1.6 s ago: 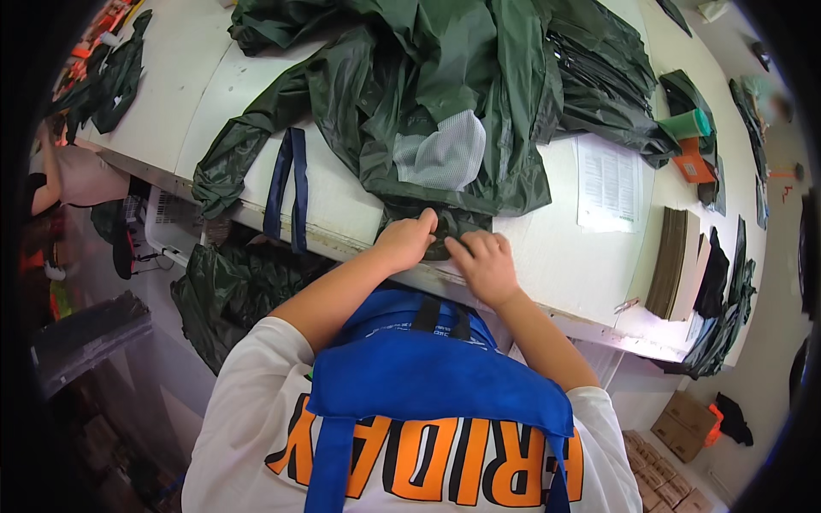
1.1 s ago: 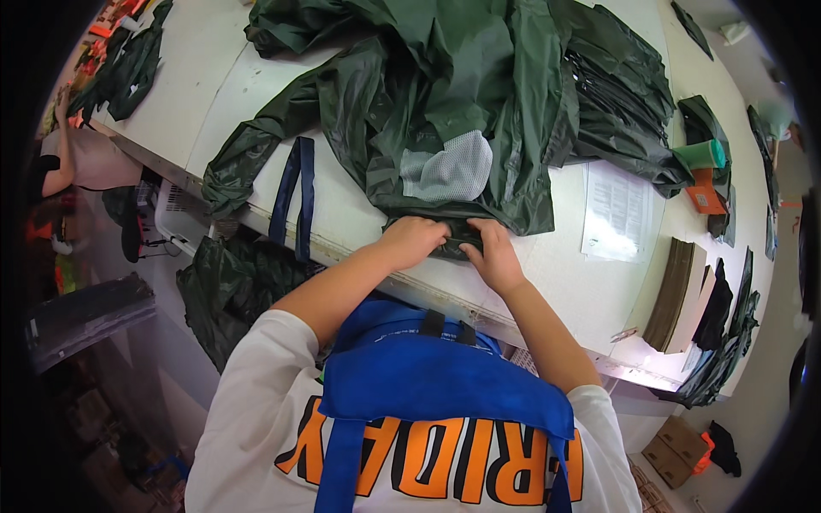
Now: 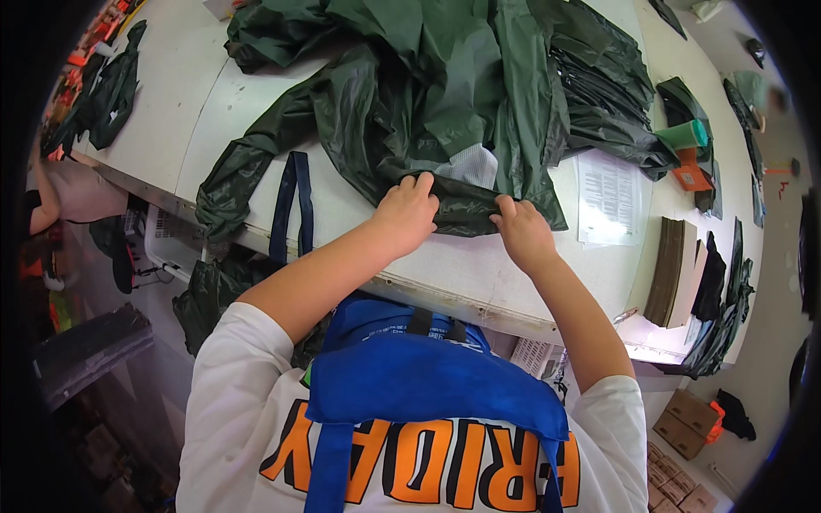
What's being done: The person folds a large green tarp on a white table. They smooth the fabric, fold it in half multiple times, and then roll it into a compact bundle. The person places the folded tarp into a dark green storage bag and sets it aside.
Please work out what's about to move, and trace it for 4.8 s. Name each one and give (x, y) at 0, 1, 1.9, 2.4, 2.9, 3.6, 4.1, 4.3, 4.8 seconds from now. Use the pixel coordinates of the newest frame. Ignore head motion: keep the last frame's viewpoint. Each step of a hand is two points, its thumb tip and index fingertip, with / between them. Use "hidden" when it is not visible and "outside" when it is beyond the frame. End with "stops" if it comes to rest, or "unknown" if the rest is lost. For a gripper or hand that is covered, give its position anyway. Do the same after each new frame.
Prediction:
dark green raincoat (tarp-like fabric): (430, 96) (432, 106) (441, 113) (437, 110) (439, 115) (436, 113) (431, 97) (423, 98) (425, 99)
left hand: (429, 227)/(428, 204) (465, 243)/(464, 235) (496, 276)/(480, 264) (480, 267)/(476, 263) (430, 246)/(430, 239) (386, 198)/(386, 192) (243, 202)/(239, 204) (313, 188)/(310, 189) (381, 226)/(359, 175)
right hand: (494, 219)/(501, 208) (476, 236)/(482, 232) (496, 270)/(499, 249) (493, 272)/(498, 264) (507, 284)/(513, 278) (479, 271)/(486, 257) (554, 236)/(563, 214) (396, 285)/(400, 205) (473, 180)/(442, 170)

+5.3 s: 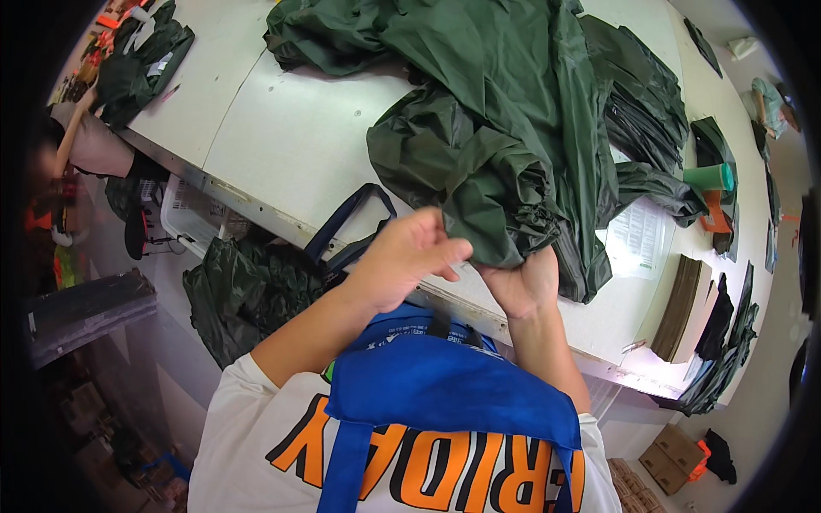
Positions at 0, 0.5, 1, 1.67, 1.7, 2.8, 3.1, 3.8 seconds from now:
dark green raincoat (tarp-like fabric): (494, 122) (529, 109) (547, 108) (502, 97) stops
small metal thread snips: (634, 346) (636, 342) (640, 295) (554, 214) (556, 213) (548, 235) (546, 255) (534, 245)
left hand: (464, 244)/(468, 235) (491, 187)/(512, 188) (507, 193)/(525, 188) (476, 203)/(496, 199) (476, 204)/(497, 200) (468, 184)/(501, 190) (487, 213)/(499, 194) (481, 206)/(498, 189)
right hand: (530, 212)/(499, 195) (638, 341)/(636, 366) (619, 289)/(624, 286) (497, 241)/(515, 220) (498, 239)/(514, 223) (517, 251)/(544, 232) (519, 240)/(523, 218) (506, 261)/(532, 234)

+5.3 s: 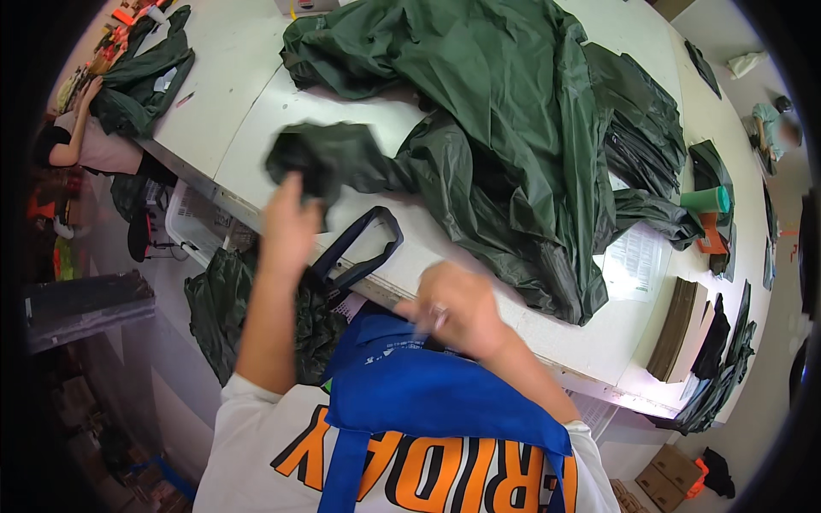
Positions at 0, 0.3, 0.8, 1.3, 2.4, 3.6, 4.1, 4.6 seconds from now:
dark green raincoat (tarp-like fabric): (488, 128) (476, 134) (464, 137) (440, 140) (414, 174) (401, 161) (432, 164) (427, 147)
small metal thread snips: (431, 321) (557, 258) (669, 356) (701, 312) (450, 156) (547, 192) (590, 162) (466, 240)
left hand: (315, 211)/(302, 185) (173, 257)/(176, 248) (276, 135)/(280, 133) outside (431, 207)/(418, 195) (446, 282)/(446, 257) (424, 265)/(428, 247) (523, 132)/(490, 80)
right hand: (448, 264)/(467, 266) (555, 268)/(562, 250) (658, 348)/(659, 342) (688, 321)/(688, 316) (441, 159)/(454, 159) (527, 195)/(531, 181) (582, 161)/(575, 165) (482, 238)/(477, 218)

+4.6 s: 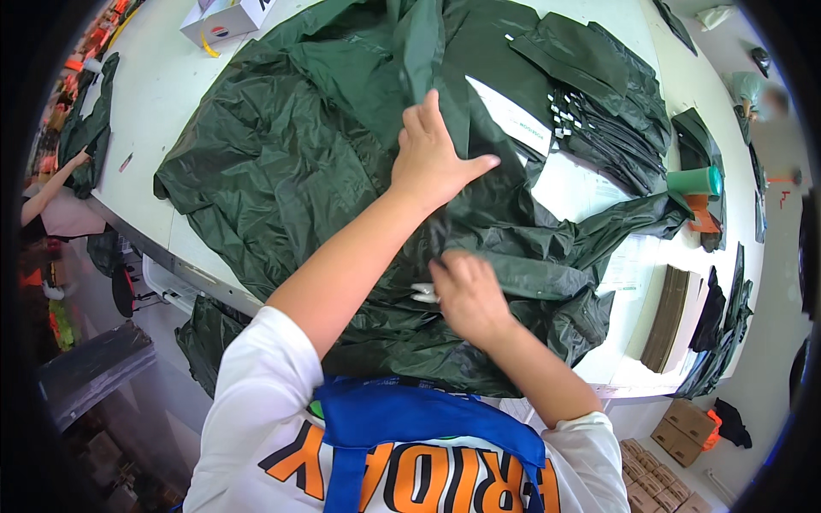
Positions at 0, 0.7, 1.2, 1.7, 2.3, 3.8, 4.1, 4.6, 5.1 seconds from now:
dark green raincoat (tarp-like fabric): (366, 199) (358, 214) (379, 212) (384, 216) (396, 231) (333, 267) (331, 281) (345, 298) (354, 302)
small metal thread snips: (427, 294) (481, 200) (589, 236) (585, 275) hidden (582, 350) (531, 388) (520, 393) (511, 400)
left hand: (479, 157)/(431, 97) (396, 216)/(390, 209) (369, 251)/(395, 226) (332, 271)/(329, 235) (439, 299)/(461, 287) (420, 378)/(443, 335) (461, 392)/(466, 364) (458, 373)/(474, 380) (467, 376)/(471, 389)
right hand: (444, 288)/(435, 267) (500, 197)/(491, 192) (553, 225)/(560, 222) (545, 260)/(554, 259) (649, 209)/(648, 197) (528, 359)/(536, 341) (490, 388)/(499, 360) (520, 401)/(541, 394) (514, 410)/(533, 404)

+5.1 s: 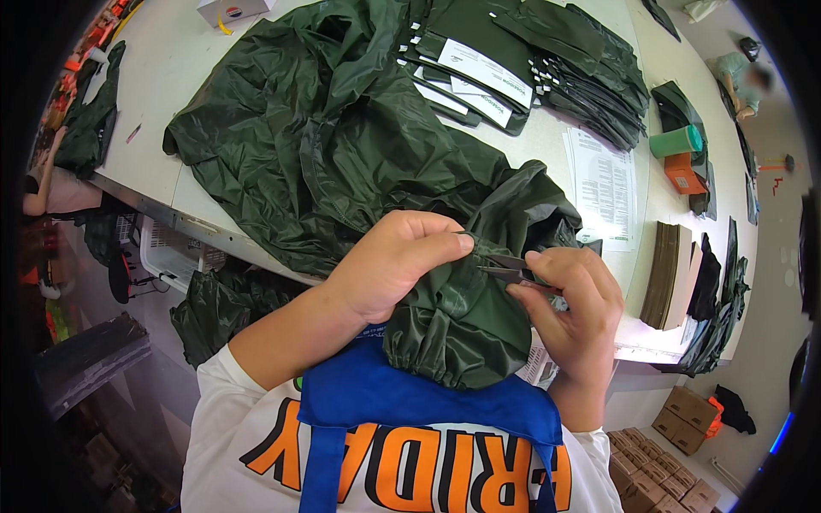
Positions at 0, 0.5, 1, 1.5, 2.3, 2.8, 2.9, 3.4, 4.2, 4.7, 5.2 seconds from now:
dark green raincoat (tarp-like fabric): (359, 160) (359, 161) (355, 156) (334, 145) (337, 180) (301, 174) (288, 167) (368, 155) (340, 137) (301, 166) (281, 171)
small metal thread snips: (513, 269) (505, 268) (537, 252) (553, 276) (628, 172) (339, 92) (345, 94) (628, 15) (547, 18) (322, 220) (305, 202)
left hand: (466, 240)/(471, 258) (463, 245)/(472, 260) (473, 288)/(490, 259) (436, 246)/(432, 239) (313, 149)/(310, 157) (313, 158)/(320, 141) (345, 170)/(344, 154) (351, 145)/(335, 124) (295, 158)/(278, 137) (281, 206)/(271, 182) (291, 226)/(283, 175)
right hand: (518, 287)/(537, 267) (511, 284)/(526, 269) (511, 308)/(514, 239) (490, 294)/(529, 279) (622, 177)/(610, 164) (347, 117)/(340, 108) (342, 126)/(344, 111) (622, 19)/(608, 10) (537, 50)/(524, 45) (323, 236)/(323, 228) (306, 225)/(305, 221)

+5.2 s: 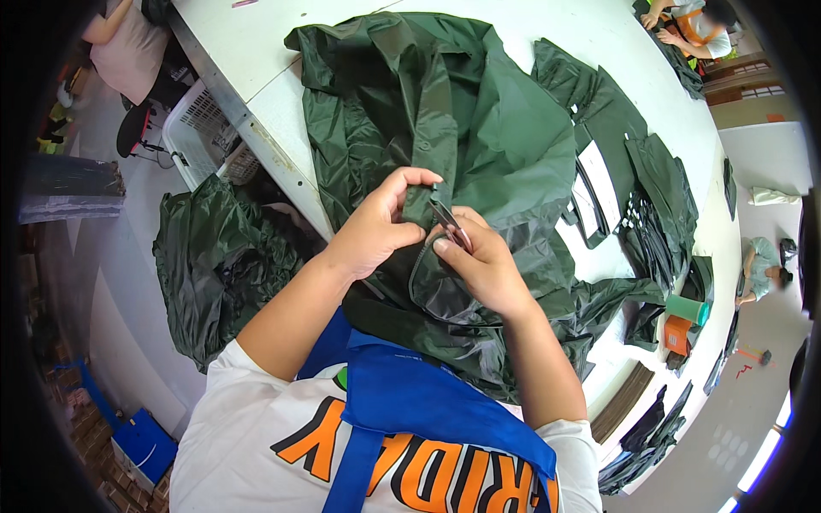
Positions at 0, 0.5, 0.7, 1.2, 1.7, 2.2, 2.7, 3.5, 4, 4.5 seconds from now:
dark green raincoat (tarp-like fabric): (443, 180) (447, 180) (450, 180) (452, 178) (450, 173) (451, 175) (508, 221) (605, 297) (501, 257) (486, 237)
small metal thread snips: (450, 226) (451, 244) (455, 252) (460, 263) (523, 239) (520, 243) (614, 265) hidden hidden hidden
left hand: (420, 237)/(439, 182) (427, 219)/(433, 206) (433, 224)/(436, 204) (440, 216)/(435, 213) (479, 234)/(479, 228) (481, 265)/(485, 255) (448, 263)/(440, 236) outside (450, 90)/(453, 87) (448, 166)/(471, 95)
right hand: (440, 248)/(437, 242) (442, 263)/(436, 256) (444, 266)/(439, 255) (453, 276)/(447, 266) (497, 259)/(522, 242) (505, 263)/(523, 246) (604, 274)/(594, 269) (633, 420)/(641, 422) (542, 371)/(557, 351) (473, 175)/(469, 191)

